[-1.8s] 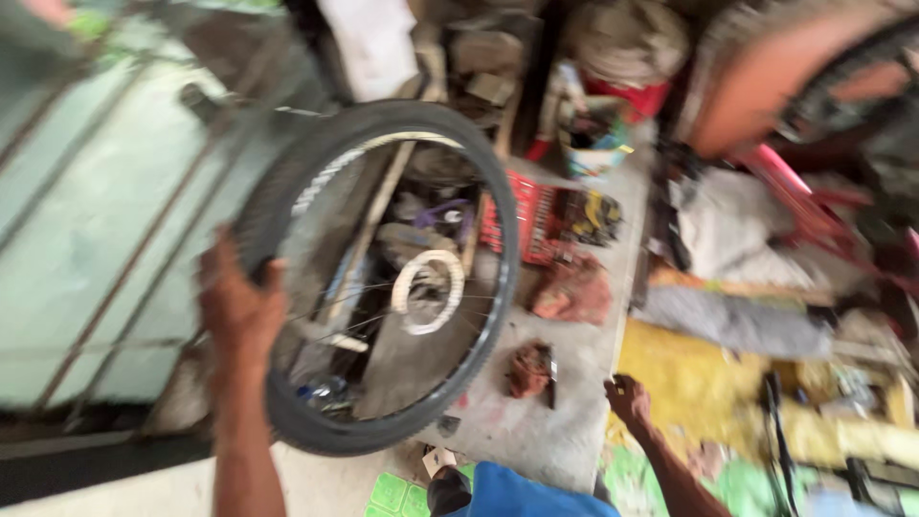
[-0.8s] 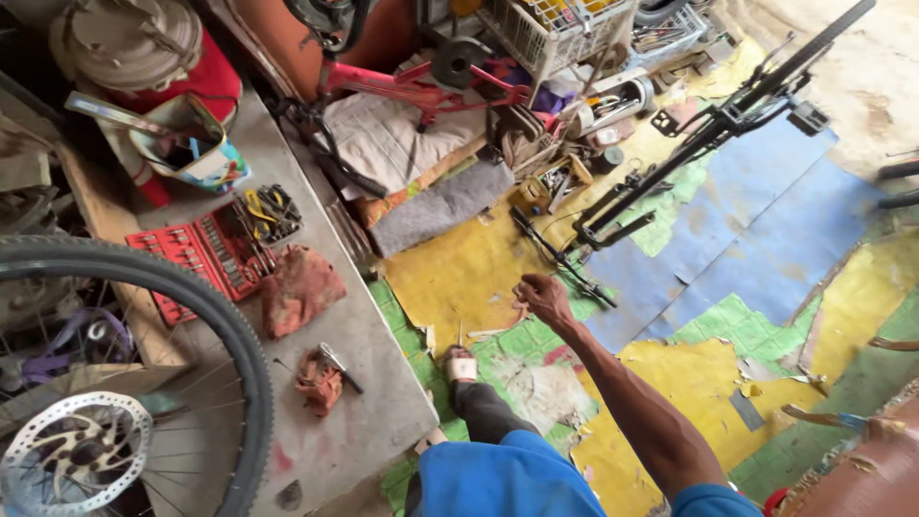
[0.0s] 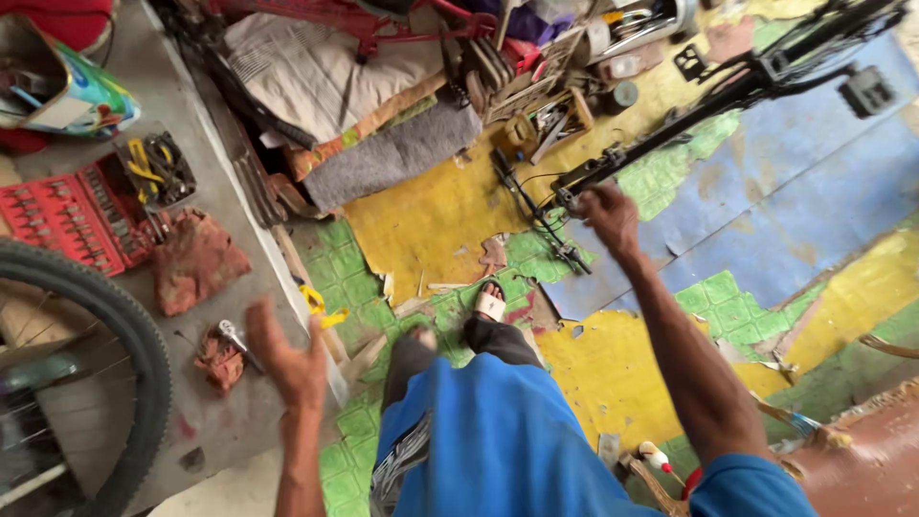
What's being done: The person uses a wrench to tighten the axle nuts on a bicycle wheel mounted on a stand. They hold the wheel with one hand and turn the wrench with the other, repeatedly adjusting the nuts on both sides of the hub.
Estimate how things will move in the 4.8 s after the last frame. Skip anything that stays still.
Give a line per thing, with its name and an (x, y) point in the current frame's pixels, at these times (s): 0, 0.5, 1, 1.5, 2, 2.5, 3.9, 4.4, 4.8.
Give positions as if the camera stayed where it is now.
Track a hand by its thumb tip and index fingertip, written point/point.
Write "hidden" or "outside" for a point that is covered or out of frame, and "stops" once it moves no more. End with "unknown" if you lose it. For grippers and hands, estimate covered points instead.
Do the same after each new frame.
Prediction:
thin silver L-shaped key: hidden hidden hidden hidden hidden hidden (499, 139) (309, 339) (208, 394)
left hand: (317, 318)/(266, 299) (453, 200)/(428, 155) (519, 111)/(503, 64) (571, 65)/(558, 25) (560, 70)/(549, 37) (554, 76)/(544, 45) (502, 89)/(487, 86) (276, 348)/(287, 336) (155, 418)/(175, 404)
right hand: (587, 190)/(584, 185) (549, 136)/(554, 128) (607, 57)/(612, 56) (620, 5)/outside (615, 4)/outside (614, 13)/(626, 11) (507, 159)/(502, 164) (325, 338)/(330, 330) (232, 381)/(237, 378)

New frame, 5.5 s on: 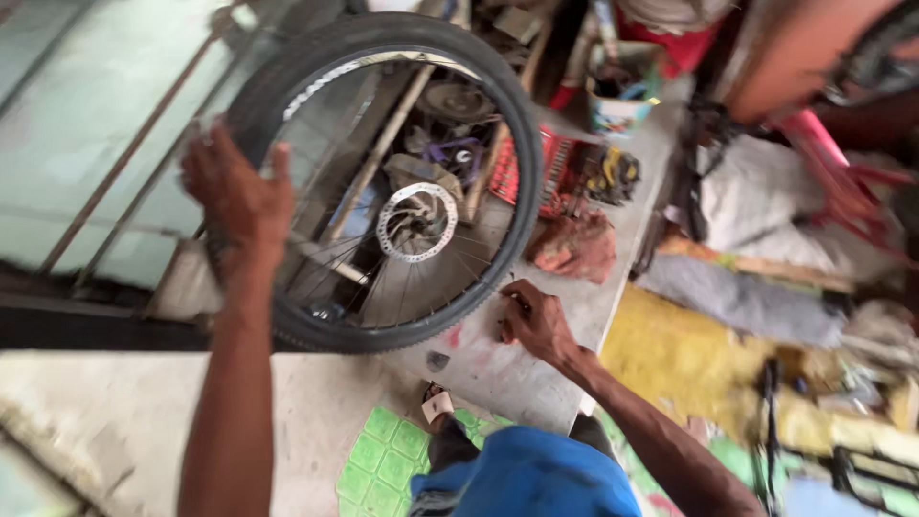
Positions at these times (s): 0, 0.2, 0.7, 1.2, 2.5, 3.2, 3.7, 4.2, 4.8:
bicycle wheel with disc rotor: (382, 190) (391, 191) (387, 200) (393, 209) (408, 215) (409, 216) (413, 215) (410, 218) (420, 225)
thin silver L-shaped key: (513, 281) (470, 282) (432, 246) (459, 256) (472, 264) (478, 264) (471, 259) (493, 275) (557, 276)
left hand: (288, 143)/(221, 118) (291, 137)/(226, 101) (328, 94)/(267, 56) (353, 105)/(305, 54) (381, 113)/(337, 56) (390, 107)/(349, 57) (400, 106)/(364, 53) (400, 106)/(360, 54) (377, 124)/(356, 92)
right hand: (511, 304)/(505, 298) (481, 290)/(479, 280) (445, 261)/(437, 245) (467, 279)/(458, 261) (483, 278)/(476, 276) (488, 277)/(480, 281) (491, 274)/(483, 265) (504, 285)/(497, 279) (550, 291)/(560, 292)

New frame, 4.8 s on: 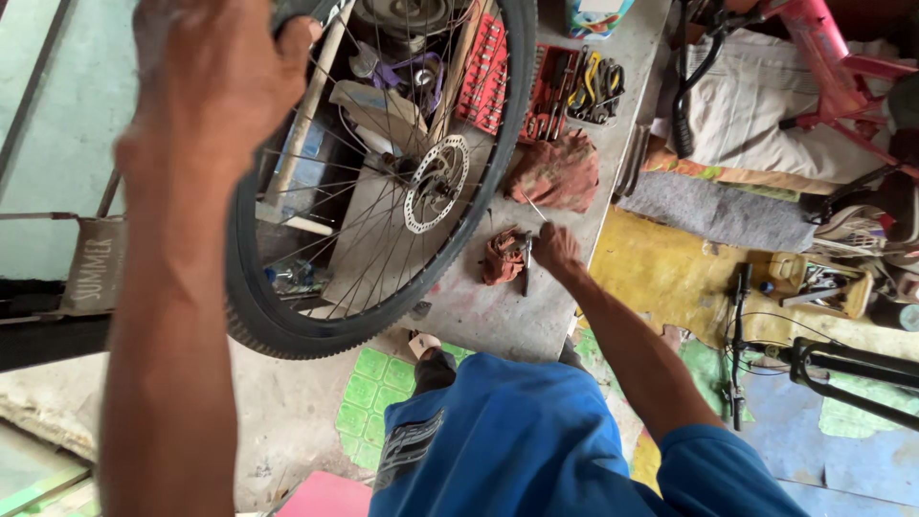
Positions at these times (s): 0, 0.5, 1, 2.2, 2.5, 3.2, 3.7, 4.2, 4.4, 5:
bicycle wheel with disc rotor: (382, 164) (370, 158) (387, 165) (412, 166) (412, 167) (415, 161) stops
ratchet wrench with dark handle: (526, 263) (529, 246) (543, 236) (529, 239) (525, 233) (507, 205) (505, 204) (491, 200) (489, 198) (489, 186)
left hand: (303, 48)/(266, 3) (271, 29)/outside (296, 37)/outside (348, 5)/outside (347, 1)/outside outside outside (354, 7)/outside (347, 5)/outside (353, 14)/(361, 13)
right hand: (529, 224)/(540, 225) (522, 246)/(534, 246) (518, 234)/(534, 231) (480, 214)/(473, 209) (478, 213)/(473, 209) (476, 209)/(478, 214) (478, 214)/(478, 218) (477, 213)/(481, 218) stops

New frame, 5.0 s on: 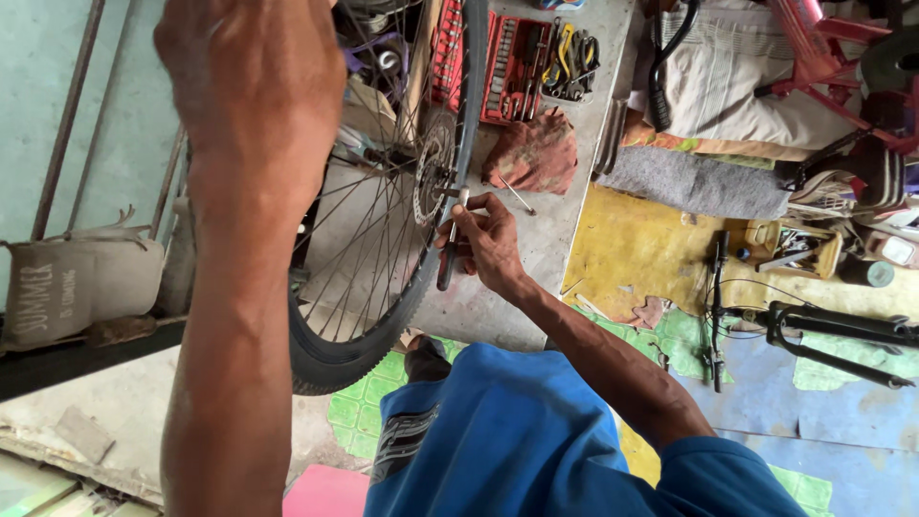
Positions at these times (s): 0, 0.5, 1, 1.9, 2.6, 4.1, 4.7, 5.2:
bicycle wheel with disc rotor: (379, 161) (362, 166) (370, 155) (377, 158) (378, 155) (363, 140) (362, 133) (371, 135)
left hand: (295, 1)/outside (309, 11)/(275, 6) (301, 15)/(299, 8) (303, 4)/(310, 16) (320, 15)/(310, 6) (297, 27)/(292, 25) (296, 24)/(284, 15) (308, 31)/(277, 11)
right hand: (458, 207)/(463, 212) (462, 204)/(456, 207) (462, 205)/(445, 202) (461, 204)/(445, 204) (467, 189)/(453, 204) (453, 193)/(452, 207) (450, 198)/(453, 207) (447, 201)/(454, 208)

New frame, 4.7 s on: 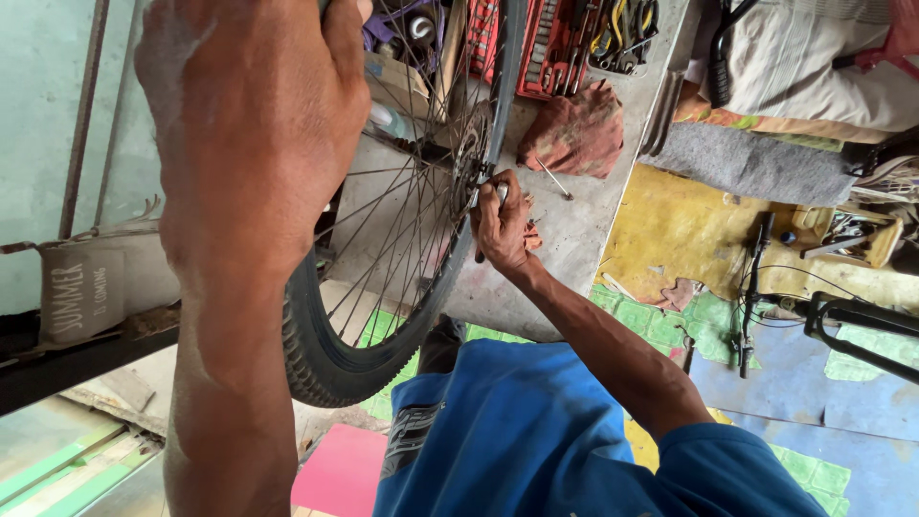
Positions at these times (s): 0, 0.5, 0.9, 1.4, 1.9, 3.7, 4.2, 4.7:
bicycle wheel with disc rotor: (405, 149) (414, 148) (416, 146) (408, 144) (396, 148) (387, 156) (416, 184) (416, 199)
ratchet wrench with dark handle: (491, 218) (493, 214) (492, 212) (489, 214) (484, 210) (485, 184) (491, 242) (489, 244)
left hand: (332, 23)/(318, 13) (345, 28)/(309, 4) (343, 27)/(306, 4) (318, 49)/(276, 27) (277, 67)/(237, 32) (287, 160)/(290, 166) (304, 110)/(302, 109) (314, 86)/(310, 79)
right hand: (484, 185)/(486, 193) (481, 188)/(487, 194) (479, 189)/(487, 195) (475, 192)/(483, 196) (471, 190)/(479, 194) (472, 166)/(480, 172) (495, 184)/(493, 207) (507, 187)/(488, 201)

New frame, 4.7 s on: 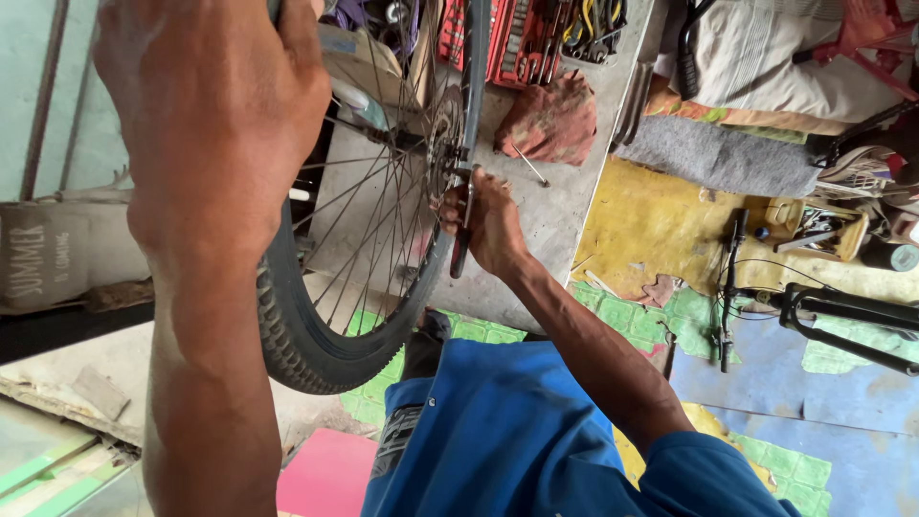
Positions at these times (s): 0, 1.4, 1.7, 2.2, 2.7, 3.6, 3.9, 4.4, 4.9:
bicycle wheel with disc rotor: (379, 144) (382, 147) (378, 142) (370, 135) (371, 133) (381, 130) stops
ratchet wrench with dark handle: (465, 224) (467, 221) (469, 219) (475, 200) (479, 185) (481, 192) stops
left hand: (274, 20)/(269, 12) (287, 25)/outside (275, 20)/outside (264, 17)/outside (269, 13)/outside outside outside outside outside
right hand: (482, 167)/(464, 181) (484, 188)/(470, 199) (483, 187)/(463, 192) (482, 176)/(463, 188) (481, 175)/(464, 181) (471, 170)/(473, 169) (473, 167)/(474, 168) (466, 182)/(468, 171) (472, 188)/(483, 183)

